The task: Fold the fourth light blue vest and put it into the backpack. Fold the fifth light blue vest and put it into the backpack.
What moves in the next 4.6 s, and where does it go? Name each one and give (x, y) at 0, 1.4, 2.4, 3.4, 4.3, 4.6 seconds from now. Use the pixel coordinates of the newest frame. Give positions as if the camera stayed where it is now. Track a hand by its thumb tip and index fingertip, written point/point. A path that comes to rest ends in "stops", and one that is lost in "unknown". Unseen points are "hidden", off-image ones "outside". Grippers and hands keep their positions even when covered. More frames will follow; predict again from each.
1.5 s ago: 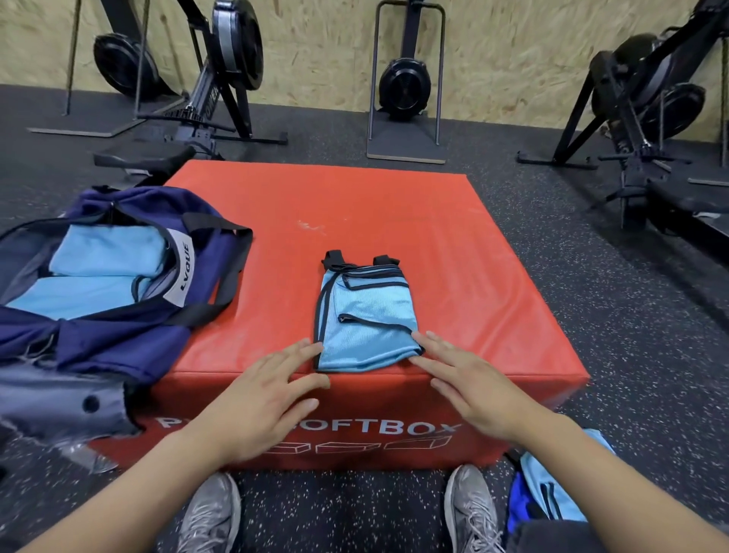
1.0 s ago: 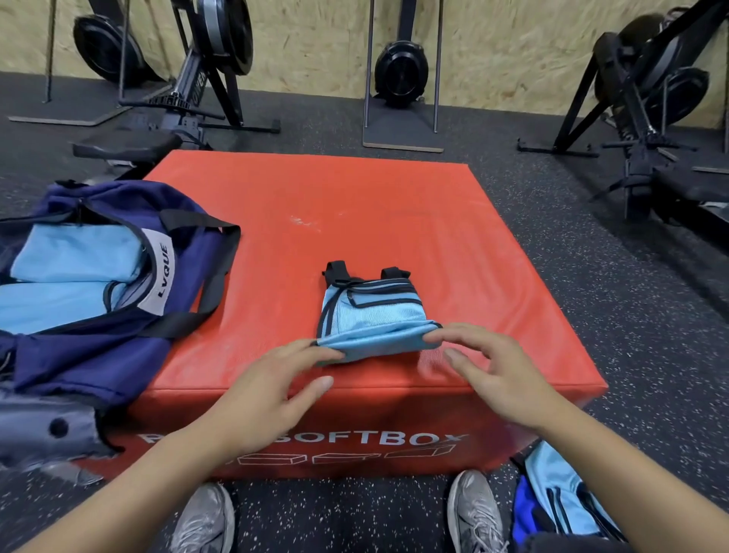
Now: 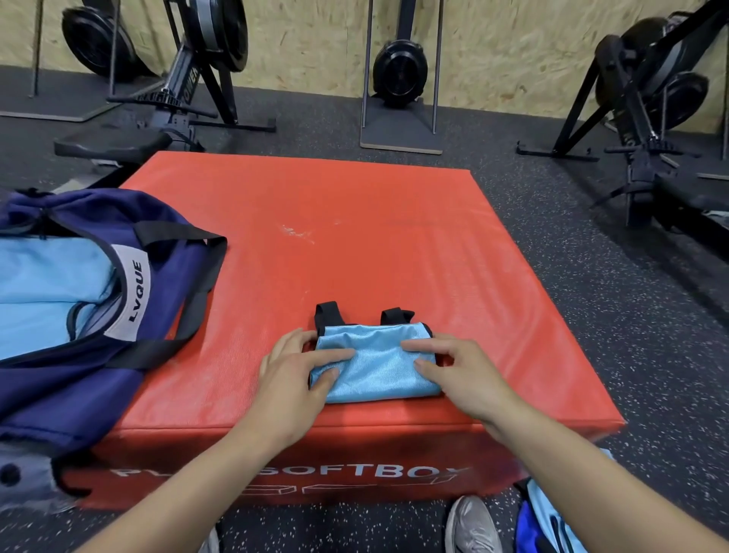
light blue vest with black trim: (375, 363) outside (58, 266) (30, 262) outside outside
left hand: (335, 368)/(353, 349) outside (36, 263)/(53, 246) (1, 268)/(23, 235) (450, 347)/(445, 231) outside
right hand: (413, 362)/(400, 345) (4, 300)/outside (57, 251)/(52, 224) (29, 265)/(40, 225) (476, 325)/(500, 215) outside

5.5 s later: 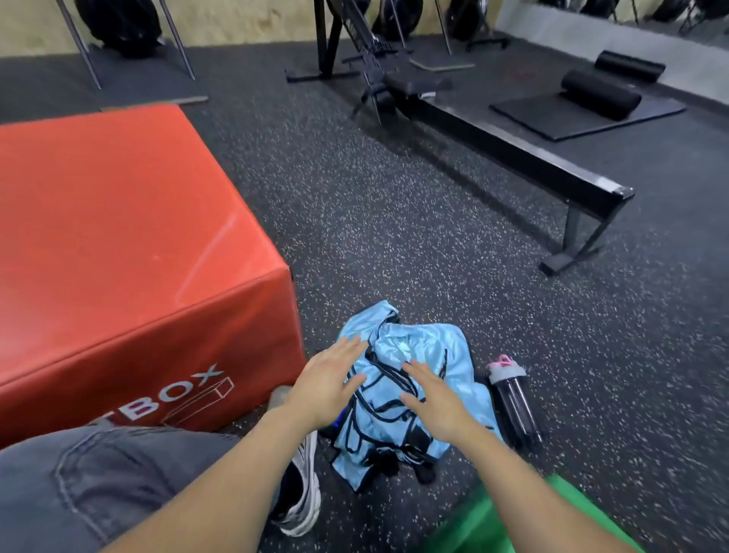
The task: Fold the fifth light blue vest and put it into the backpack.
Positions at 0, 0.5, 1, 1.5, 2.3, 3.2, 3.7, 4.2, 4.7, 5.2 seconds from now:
light blue vest with black trim: (387, 397) (387, 397) (391, 379) (409, 335) hidden hidden hidden hidden hidden hidden
left hand: (363, 371)/(365, 337) (373, 372)/(370, 348) (371, 367)/(367, 344) (391, 283)/(383, 233) unknown
right hand: (400, 392)/(402, 361) (396, 395)/(396, 379) (416, 372)/(410, 363) (424, 266)/(419, 257) unknown

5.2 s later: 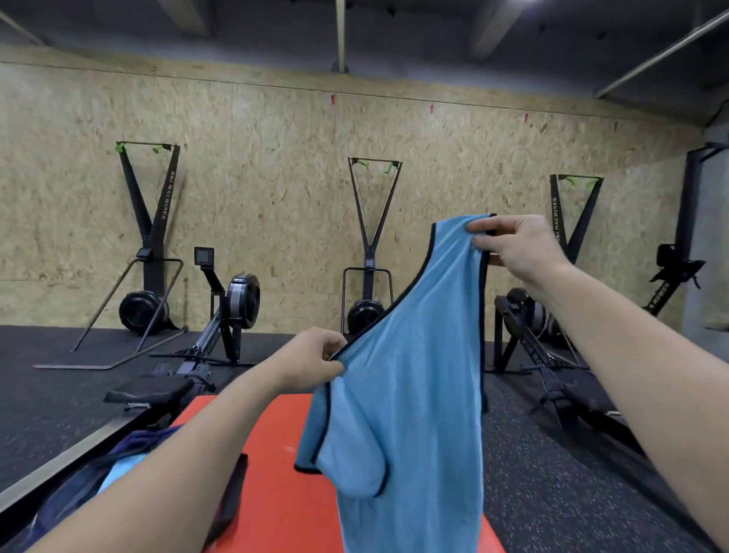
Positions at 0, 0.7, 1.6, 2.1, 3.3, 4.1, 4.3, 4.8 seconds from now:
light blue vest with black trim: (416, 405) (374, 425) (357, 415) (357, 459) (336, 497) (326, 488) (325, 479) (329, 480)
left hand: (334, 370)/(341, 372) (262, 280)/(264, 281) (196, 211)/(213, 228) (214, 223)/(239, 231) (271, 393)/(287, 393) (289, 427)/(289, 416) (291, 438)/(287, 429) (302, 431)/(294, 422)
right hand: (471, 240)/(467, 229) (503, 259)/(492, 243) (510, 228)/(480, 217) (516, 241)/(489, 222) (392, 385)/(372, 383) (360, 418)/(365, 408) (299, 439)/(303, 426) (369, 434)/(375, 423)

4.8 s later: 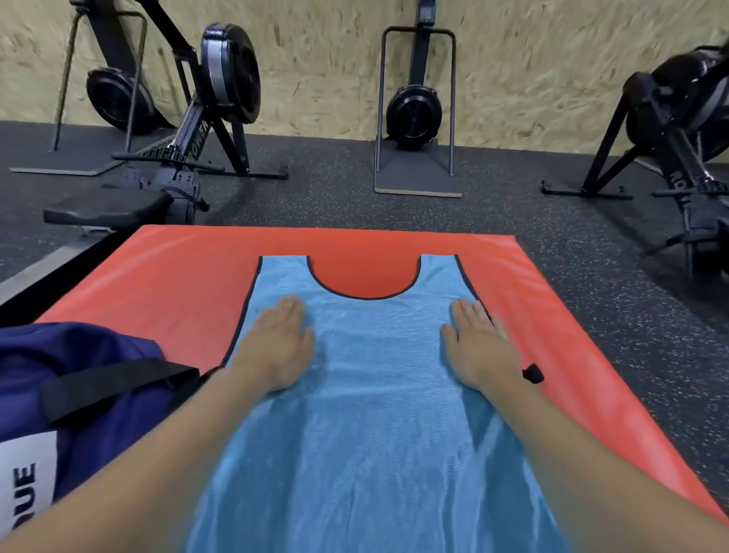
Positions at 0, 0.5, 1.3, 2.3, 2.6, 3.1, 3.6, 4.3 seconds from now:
light blue vest with black trim: (370, 410) (366, 412) (382, 443) (368, 479) (369, 497) (381, 537) outside outside
left hand: (312, 321)/(298, 294) (288, 345)/(278, 311) (312, 343)/(299, 314) (270, 441)/(266, 382) (300, 475)/(290, 419) outside outside outside
right hand: (448, 324)/(457, 299) (451, 324)/(459, 299) (462, 376)/(470, 339) (397, 463)/(404, 408) (429, 503)/(436, 429) outside/(525, 547) outside outside

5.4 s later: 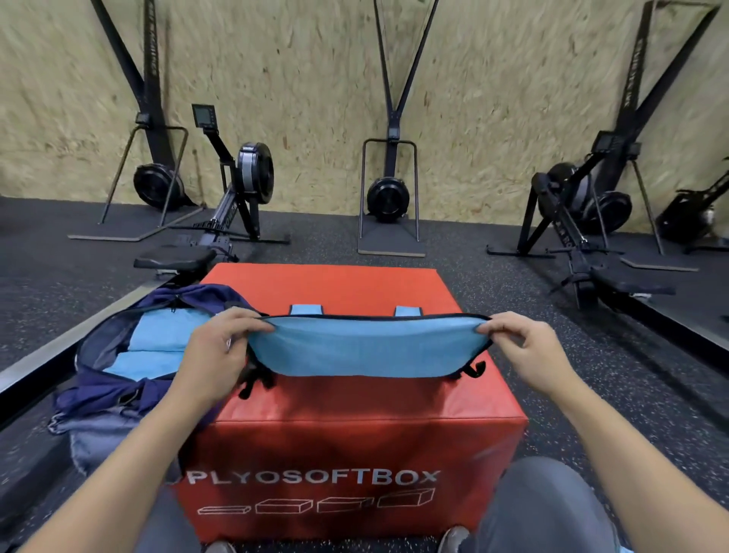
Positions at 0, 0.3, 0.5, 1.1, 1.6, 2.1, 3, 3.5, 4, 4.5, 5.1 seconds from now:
light blue vest with black trim: (368, 345) (368, 362) (363, 381) (360, 380) (360, 390) (354, 381) (373, 375) (382, 367) (381, 368) (374, 351) (368, 335)
left hand: (234, 338)/(271, 332) (222, 332)/(265, 312) (234, 349)/(274, 331) (269, 328)/(294, 319) (278, 339)/(296, 330) (327, 350)/(318, 333) (334, 326)/(327, 314) (316, 353)/(306, 354) (308, 351)/(295, 357) (323, 307)/(315, 302) (341, 342)/(338, 340)
right hand: (495, 336)/(479, 335) (505, 327)/(486, 319) (482, 340)/(466, 330) (439, 327)/(425, 319) (428, 334)/(416, 327) (360, 352)/(362, 335) (408, 340)/(413, 327) (431, 346)/(432, 337) (438, 353)/(439, 343) (431, 343)/(433, 340) (427, 357)/(428, 347)

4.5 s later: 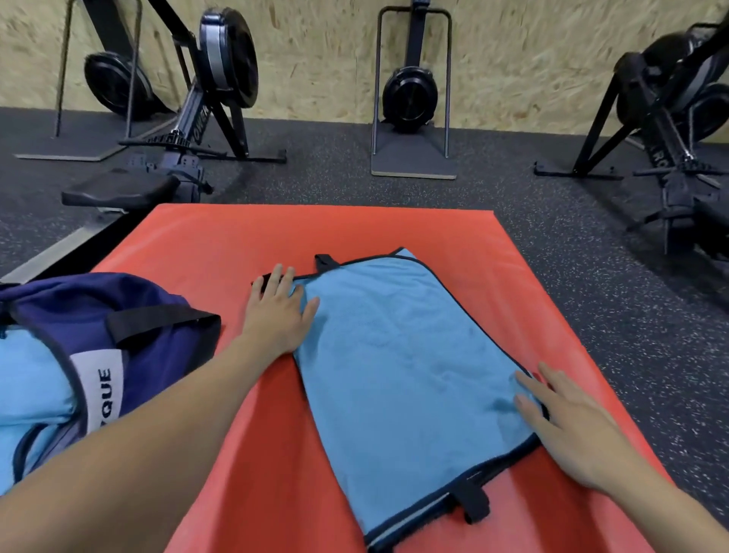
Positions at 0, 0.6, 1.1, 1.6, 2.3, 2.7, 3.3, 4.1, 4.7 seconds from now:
light blue vest with black trim: (404, 382) (395, 368) (404, 420) (410, 437) (410, 437) (408, 434) (413, 509) (410, 452) (400, 447)
left hand: (314, 299)/(301, 284) (343, 412)/(340, 378) (291, 541)/(305, 481) outside outside outside outside (262, 411)/(277, 371) (275, 403)/(302, 367)
right hand: (522, 397)/(513, 370) (511, 418)/(505, 386) outside/(524, 478) outside outside outside outside (553, 410)/(546, 386) (500, 391)/(488, 370)

